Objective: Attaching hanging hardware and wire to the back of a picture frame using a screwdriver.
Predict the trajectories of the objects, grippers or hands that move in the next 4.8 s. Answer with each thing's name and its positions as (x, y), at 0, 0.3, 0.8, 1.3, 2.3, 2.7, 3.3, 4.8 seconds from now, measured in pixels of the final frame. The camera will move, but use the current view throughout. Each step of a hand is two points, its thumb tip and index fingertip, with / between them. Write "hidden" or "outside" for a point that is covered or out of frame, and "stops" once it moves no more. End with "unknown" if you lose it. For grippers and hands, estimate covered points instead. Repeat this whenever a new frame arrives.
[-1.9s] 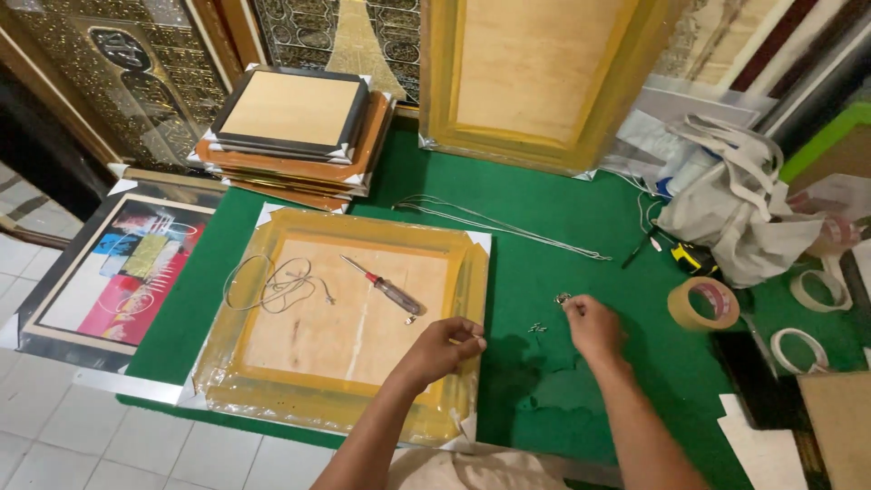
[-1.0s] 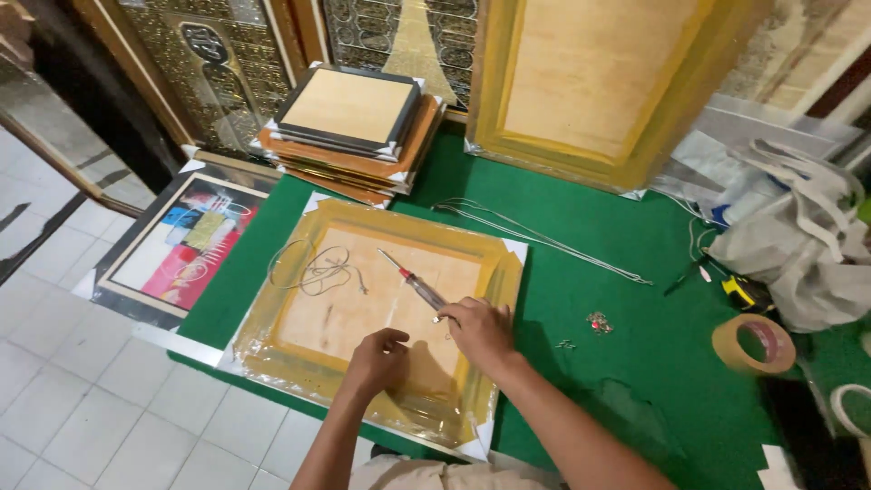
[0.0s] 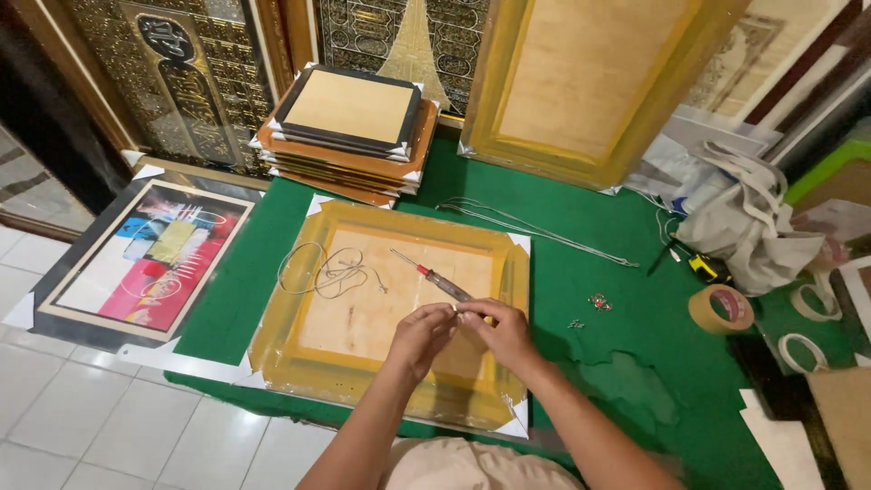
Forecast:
small metal ring hanger: (455, 310) (434, 313) (439, 308) (457, 313) (463, 324) (457, 320) (468, 329) (599, 291)
left hand: (453, 312)/(451, 308) (440, 317)/(432, 309) (442, 311)/(428, 301) (454, 316)/(440, 309) (458, 325)/(441, 310) (455, 320)/(433, 304) (468, 333)/(442, 310) (531, 338)/(527, 334)
right hand: (465, 316)/(458, 307) (474, 327)/(474, 319) (465, 334)/(469, 333) (464, 313)/(464, 298) (466, 325)/(457, 298) (463, 321)/(453, 307) (464, 327)/(461, 330) (584, 288)/(575, 288)

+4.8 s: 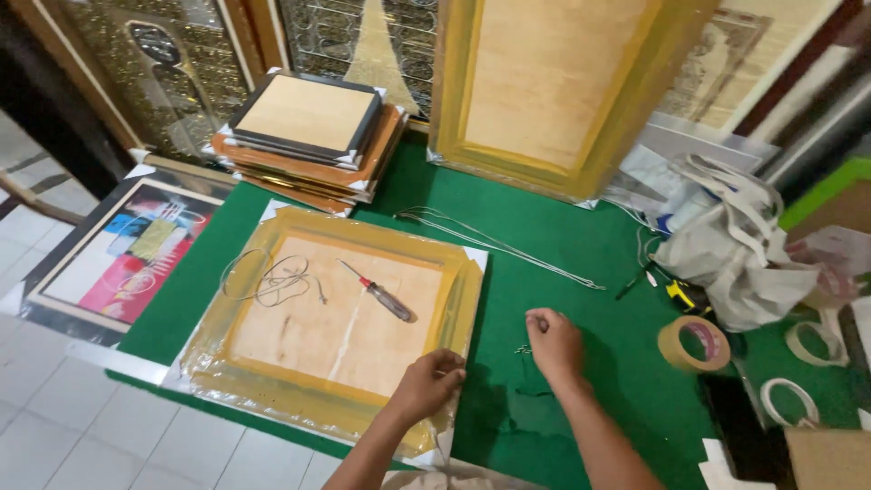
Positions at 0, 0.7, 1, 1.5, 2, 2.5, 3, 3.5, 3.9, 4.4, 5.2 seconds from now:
thin grey hanging cord: (272, 279) (272, 279) (263, 272) (294, 273) (292, 302) (321, 301) (326, 286) (363, 199) (477, 252) (521, 257) (499, 255)
left hand: (463, 371)/(463, 365) (281, 325)/(286, 318) (294, 293)/(287, 276) (276, 247)/(287, 242) (283, 255)/(292, 258) (310, 246)/(314, 241) (352, 256)/(357, 260) (262, 156)/(272, 152) (367, 214)/(376, 215) (433, 215)/(430, 221) (338, 326)/(338, 319)
right hand: (533, 318)/(527, 317) (313, 310)/(326, 296) (324, 297)/(332, 299) (296, 279)/(307, 264) (308, 256)/(311, 247) (328, 278)/(337, 246) (338, 233)/(339, 220) (449, 233)/(451, 232) (590, 278)/(600, 282) (620, 292)/(627, 290) (358, 302)/(371, 296)

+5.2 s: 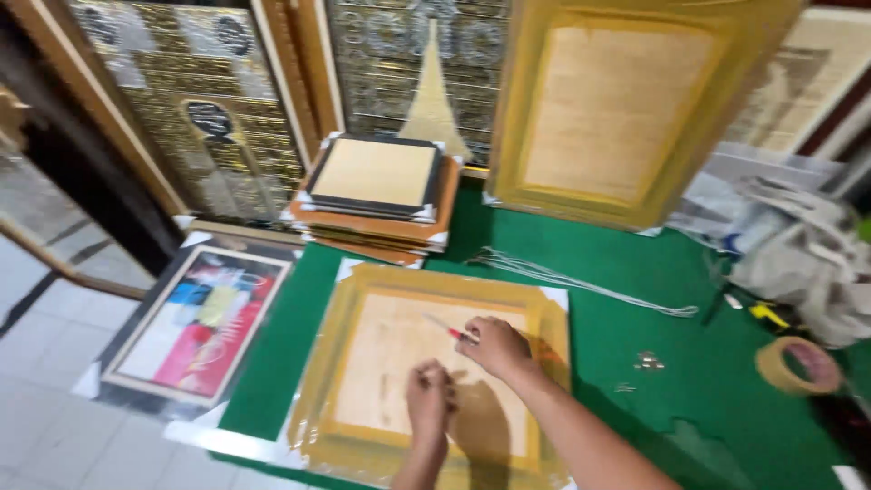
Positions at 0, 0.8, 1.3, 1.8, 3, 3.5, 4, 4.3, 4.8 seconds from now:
framed pink flower painting with yellow-taped back: (435, 370) (435, 370) (435, 370) (435, 370) (648, 199) (608, 164) (623, 124) (619, 116) (575, 136)
screwdriver with red and dark handle: (465, 338) (704, 444) (710, 450) (710, 450) hidden hidden hidden hidden hidden
left hand: (440, 372)/(437, 365) (642, 452)/(638, 427) (417, 354)/(419, 342) (327, 348)/(317, 347) (677, 95)/(574, 129) (642, 113)/(593, 104) outside/(569, 63) outside/(565, 55) (610, 100)/(600, 128)
right hand: (458, 346)/(467, 338) (687, 456)/(702, 449) (574, 358)/(587, 353) (532, 333)/(556, 348) (775, 222)/(762, 180) (733, 138)/(717, 102) (721, 62)/outside (698, 54)/outside (666, 110)/(709, 58)

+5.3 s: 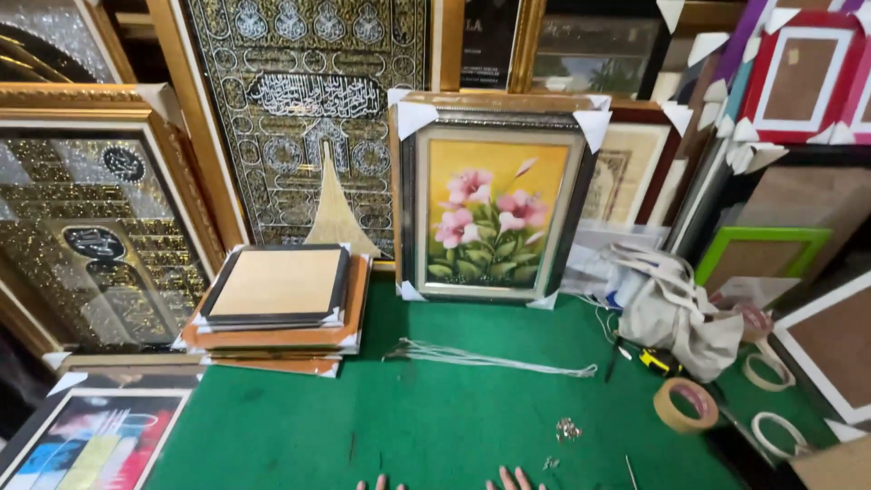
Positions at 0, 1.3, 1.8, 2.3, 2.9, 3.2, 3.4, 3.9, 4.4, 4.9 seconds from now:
black-framed abstract painting with orange-taped back: (98, 442) (98, 442) (98, 442) (98, 442) outside (123, 484) (117, 486) (66, 450) outside (66, 335)
right hand: (476, 489)/(483, 457) outside outside outside outside outside outside (69, 468)/(109, 489) outside (6, 402)/(49, 414)

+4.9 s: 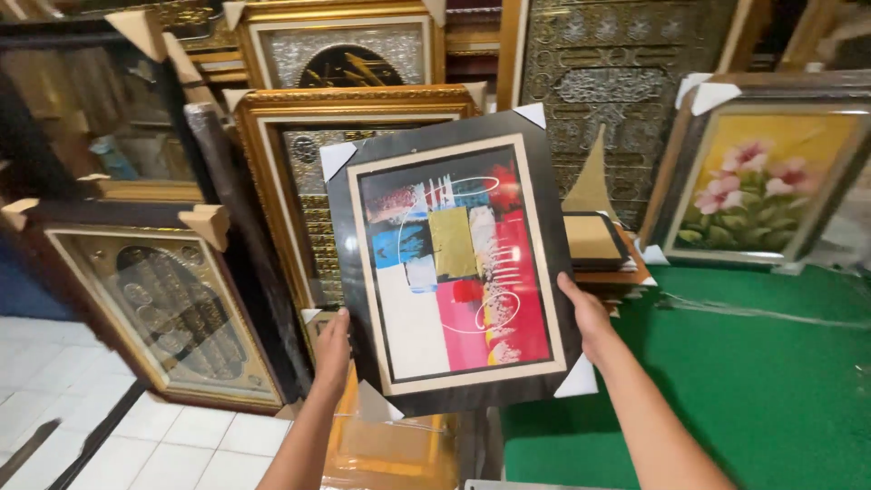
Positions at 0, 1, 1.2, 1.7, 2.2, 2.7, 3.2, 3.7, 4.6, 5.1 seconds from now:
black-framed abstract painting with orange-taped back: (455, 261) (743, 328) (770, 368) (729, 409) stops
left hand: (344, 309)/(344, 317) (594, 313)/(604, 322) (617, 323)/(635, 337) (609, 413)/(600, 415) (742, 429)/(717, 412) outside/(844, 402) outside outside outside outside
right hand: (550, 272)/(541, 292) outside outside outside/(813, 465) (839, 452)/(821, 429) outside outside outside outside outside

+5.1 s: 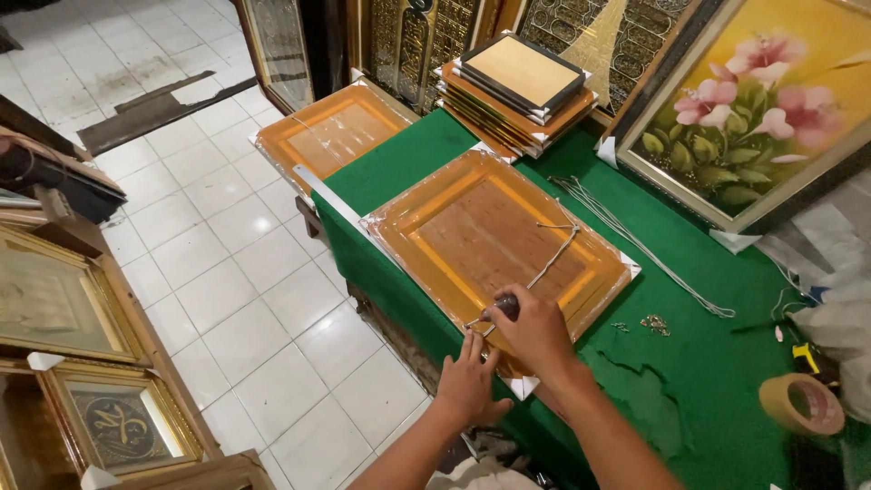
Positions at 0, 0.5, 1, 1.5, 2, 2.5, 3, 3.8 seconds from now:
screwdriver with red and dark handle: (499, 309) (500, 312) (499, 314) (495, 320) (492, 310) (487, 312) (485, 307) (480, 303)
right hand: (489, 311)/(498, 299) (490, 312)/(498, 299) (487, 308)/(513, 321) (483, 318)/(508, 328) (482, 309)/(498, 320) (482, 317)/(492, 316) (471, 308)/(482, 285) (479, 313)/(476, 251)

